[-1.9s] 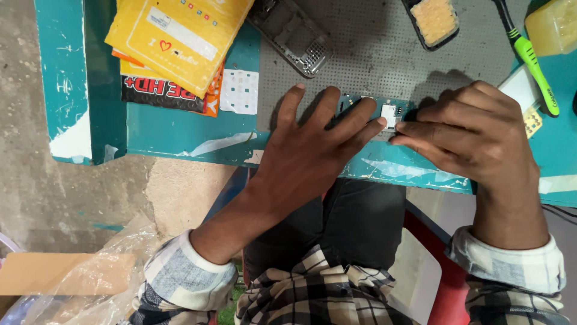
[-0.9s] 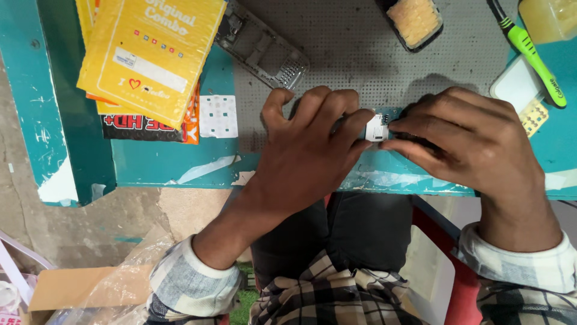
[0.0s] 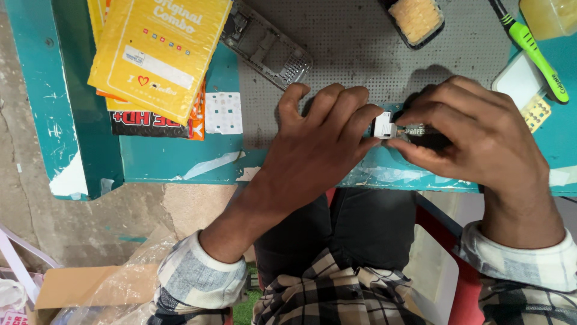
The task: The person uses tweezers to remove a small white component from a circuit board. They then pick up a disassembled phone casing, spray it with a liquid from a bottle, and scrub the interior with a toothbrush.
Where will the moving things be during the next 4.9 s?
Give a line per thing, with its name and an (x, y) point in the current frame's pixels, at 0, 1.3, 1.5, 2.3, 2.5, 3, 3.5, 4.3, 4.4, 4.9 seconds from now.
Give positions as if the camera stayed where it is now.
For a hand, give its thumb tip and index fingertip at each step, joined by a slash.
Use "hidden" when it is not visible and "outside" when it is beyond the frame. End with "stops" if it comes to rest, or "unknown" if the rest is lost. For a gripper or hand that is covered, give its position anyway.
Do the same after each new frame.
teal phone circuit board: (392, 121) (379, 129) (374, 131) (366, 142) (363, 145) (361, 136) (361, 140) (363, 150) (365, 150) (372, 148)
small white metal component: (384, 126) (368, 131) (363, 134) (356, 144) (354, 146) (355, 146) (354, 146) (354, 152) (354, 150) (359, 143)
left hand: (375, 142)/(367, 107) (355, 146)/(352, 114) (352, 150)/(346, 119) (346, 160)/(345, 132) (345, 160)/(345, 135) (342, 157)/(343, 139) (343, 162)/(343, 140) (342, 169)/(348, 145) (344, 166)/(349, 141) (339, 166)/(343, 119)
right hand: (394, 146)/(409, 120) (384, 157)/(395, 128) (379, 155)/(391, 131) (362, 158)/(368, 129) (369, 163)/(371, 144) (353, 150)/(376, 133) (361, 155)/(370, 139) (363, 169)/(378, 155) (367, 168)/(375, 150) (364, 164)/(369, 130)

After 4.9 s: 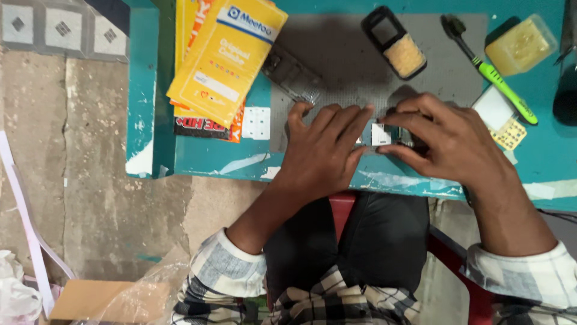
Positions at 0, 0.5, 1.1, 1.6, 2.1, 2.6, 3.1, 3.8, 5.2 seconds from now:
left hand: (366, 149)/(369, 108) (361, 145)/(367, 108) (362, 145)/(369, 118) (354, 143)/(368, 126) (359, 149)/(366, 123) (360, 149)/(365, 118) (356, 147)/(366, 120) (365, 150)/(368, 121) (369, 149)/(370, 123)
right hand: (384, 152)/(388, 123) (382, 150)/(387, 121) (381, 152)/(384, 122) (383, 150)/(382, 123) (382, 149)/(384, 123) (382, 150)/(384, 123) (380, 151)/(385, 121) (379, 151)/(385, 121) (391, 152)/(397, 132)

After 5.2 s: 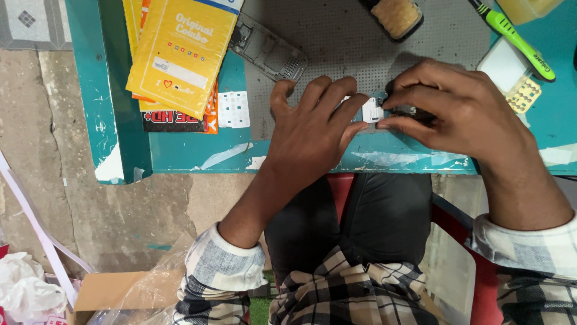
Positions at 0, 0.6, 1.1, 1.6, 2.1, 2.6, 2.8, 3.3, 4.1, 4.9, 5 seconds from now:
right hand: (389, 128)/(395, 104) (389, 127)/(396, 102) (388, 126)/(394, 101) (390, 125)/(395, 102) (391, 127)/(396, 106) (390, 126)/(397, 105) (390, 128)/(395, 106) (392, 129)/(396, 102) (393, 127)/(395, 102) (390, 131)/(386, 90) (388, 140)/(391, 97)

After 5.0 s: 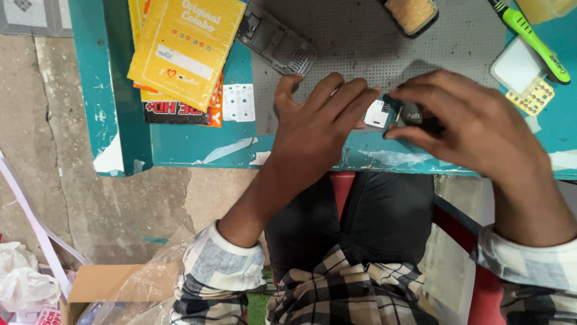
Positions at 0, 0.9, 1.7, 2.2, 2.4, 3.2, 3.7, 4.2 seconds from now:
small white metal component: (377, 114) (376, 108) (374, 110) (376, 108) (375, 104) (369, 100) (369, 103) (374, 112)
left hand: (364, 119)/(372, 88) (366, 118)/(372, 90) (368, 125)/(372, 94) (370, 121)/(372, 90) (368, 122)/(368, 85) (365, 117)/(363, 79) (366, 120)/(367, 86) (367, 126)/(375, 95)
right hand: (394, 140)/(400, 95) (386, 145)/(400, 115) (379, 136)/(396, 113) (379, 137)/(399, 113) (381, 137)/(400, 114) (384, 143)/(404, 113) stops

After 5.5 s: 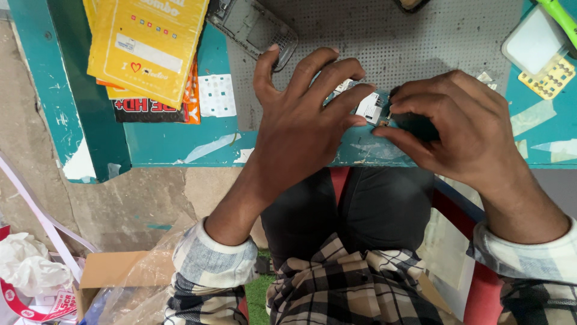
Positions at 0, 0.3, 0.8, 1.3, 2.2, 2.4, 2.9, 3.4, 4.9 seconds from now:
right hand: (379, 136)/(402, 107) (379, 137)/(399, 112) (379, 138)/(390, 121) (379, 135)/(386, 120) (382, 129)/(389, 124) (382, 130)/(387, 124) (382, 130)/(387, 124) (379, 132)/(383, 124) (378, 131)/(378, 119)

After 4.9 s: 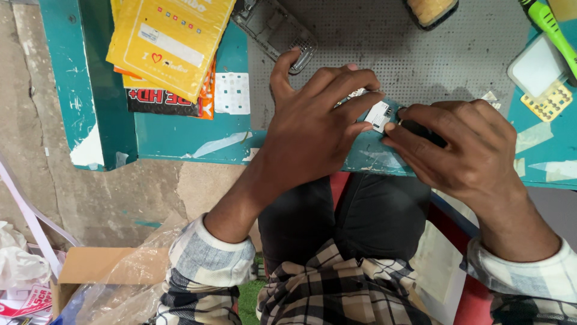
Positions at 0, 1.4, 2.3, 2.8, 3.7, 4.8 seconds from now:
teal phone circuit board: (389, 117) (389, 119) (379, 120) (369, 118) (369, 120) (376, 132)
small white metal component: (379, 116) (379, 116) (368, 118) (360, 116) (359, 119) (365, 131)
left hand: (369, 128)/(378, 100) (365, 124)/(383, 91) (353, 122)/(374, 86) (344, 119)/(355, 86) (333, 111)/(356, 98) (358, 136)/(370, 115)
right hand: (386, 141)/(388, 129) (386, 140)/(386, 130) (382, 138)/(388, 124) (368, 136)/(374, 103) (364, 140)/(374, 100) (357, 153)/(383, 121)

